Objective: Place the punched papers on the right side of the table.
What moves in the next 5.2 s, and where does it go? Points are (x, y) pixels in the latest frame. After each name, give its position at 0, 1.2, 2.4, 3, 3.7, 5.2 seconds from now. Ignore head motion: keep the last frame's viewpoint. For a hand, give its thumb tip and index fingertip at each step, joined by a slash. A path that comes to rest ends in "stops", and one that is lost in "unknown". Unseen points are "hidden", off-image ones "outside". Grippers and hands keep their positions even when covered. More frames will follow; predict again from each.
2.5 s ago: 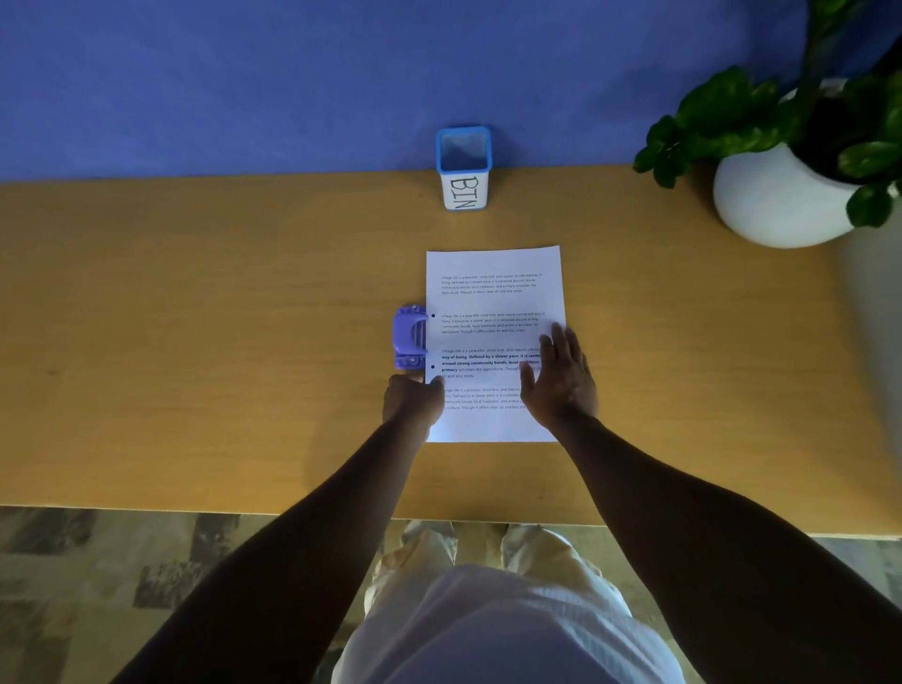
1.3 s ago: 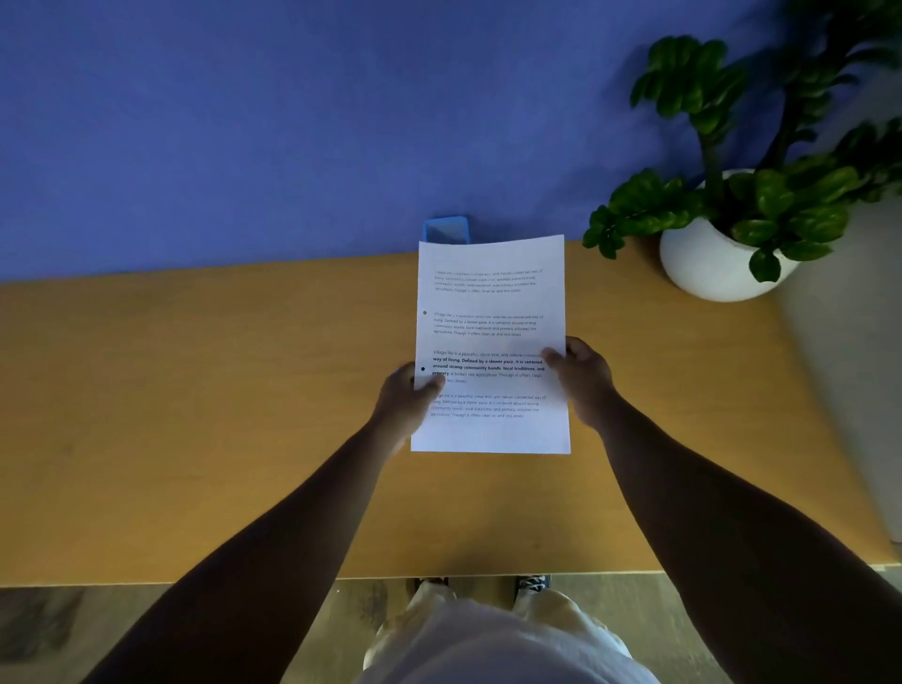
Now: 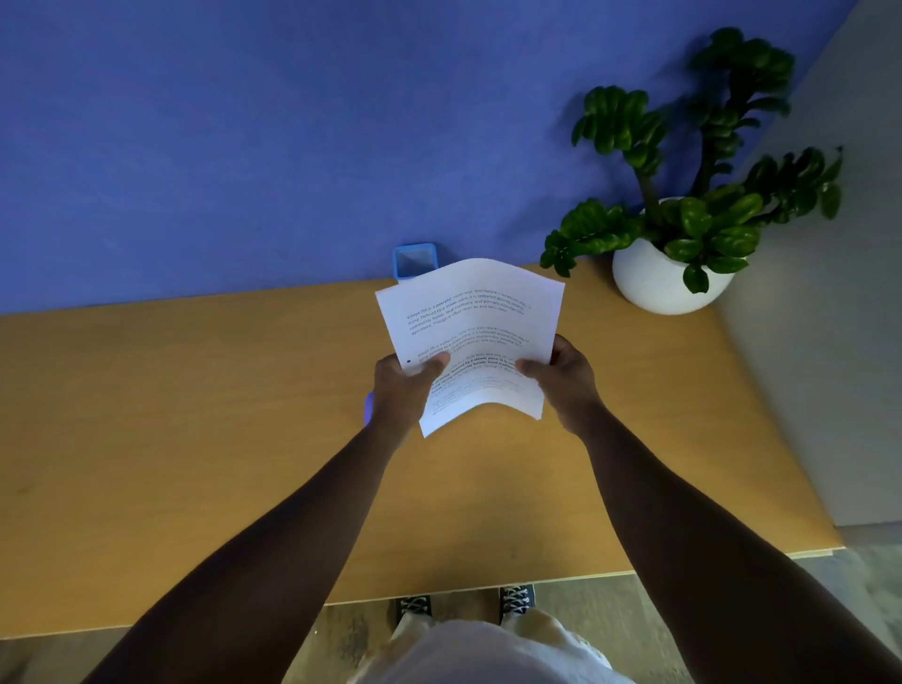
stack of printed white papers: (475, 346) (484, 358) (526, 369) (557, 350) (567, 335) (569, 330)
left hand: (447, 357)/(443, 350) (448, 373)/(438, 375) (475, 368)/(479, 371) (509, 346)/(509, 347) (519, 332)/(516, 328) (502, 357)/(490, 331)
right hand: (519, 366)/(524, 350) (540, 376)/(540, 360) (590, 374)/(578, 364) (616, 348)/(614, 330) (626, 335)/(618, 331) (595, 347)/(606, 333)

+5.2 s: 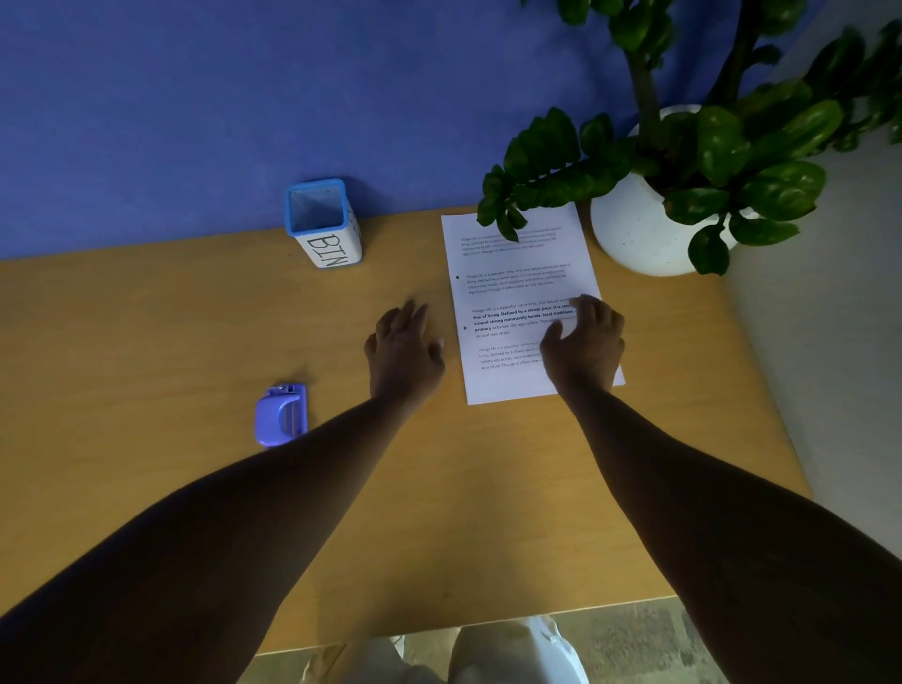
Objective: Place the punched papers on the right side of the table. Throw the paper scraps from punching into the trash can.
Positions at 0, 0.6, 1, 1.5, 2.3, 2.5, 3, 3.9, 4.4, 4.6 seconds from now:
purple hole puncher: (282, 416) (282, 416) (282, 416) (282, 423) (272, 420) (245, 418) (142, 433) (145, 437) (137, 438) (137, 438)
left hand: (437, 339)/(423, 302) (333, 364)/(328, 326) (266, 391)/(260, 356) (254, 410)/(260, 417) (237, 412)/(250, 422) (206, 409)/(221, 418) (100, 421)/(111, 430) (115, 421)/(114, 424) (215, 414)/(211, 409) (262, 433)/(267, 426)
right hand: (558, 324)/(574, 302) (429, 350)/(445, 317) (375, 380)/(391, 344) (334, 418)/(349, 382) (333, 427)/(351, 386) (334, 428)/(351, 386) (332, 426)/(352, 384) (329, 419)/(350, 391) (295, 396)/(297, 392) (288, 390)/(290, 381)

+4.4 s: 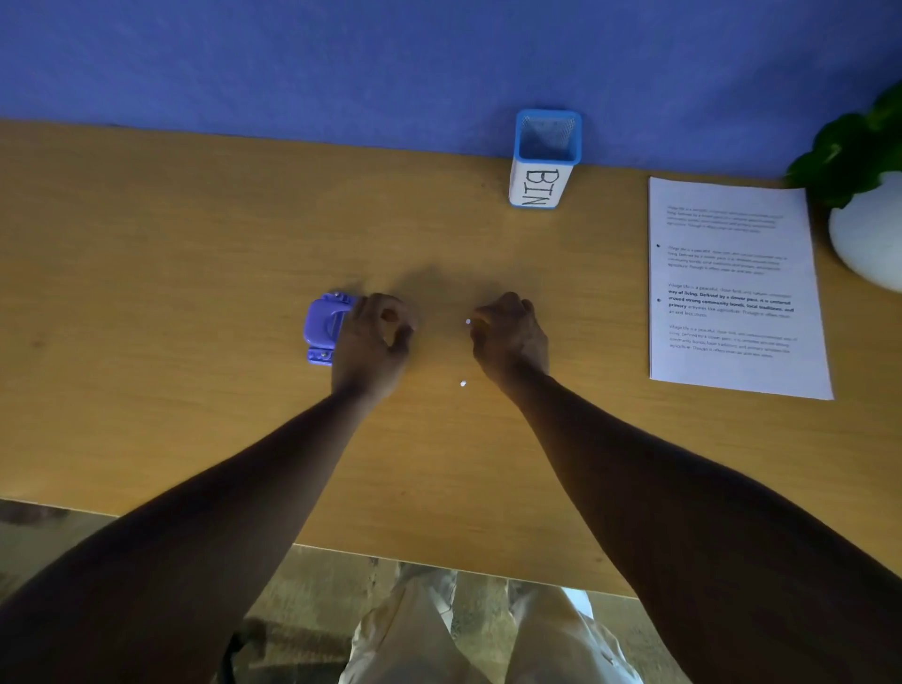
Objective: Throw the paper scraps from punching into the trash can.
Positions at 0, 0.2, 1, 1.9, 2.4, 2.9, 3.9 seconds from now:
tiny white paper scrap: (462, 384) (462, 384) (462, 384) (449, 349) (473, 274) hidden hidden
left hand: (407, 324)/(405, 318) (443, 354)/(449, 349) (471, 390)/(464, 372) (443, 347)/(436, 348) (462, 272)/(465, 274) (530, 119)/(524, 125) (539, 118)/(537, 124)
right hand: (477, 327)/(475, 324) (471, 320)/(469, 311) (479, 329)/(473, 328) (486, 325)/(483, 328) (502, 256)/(501, 255) (565, 120)/(561, 128) (570, 120)/(569, 124)

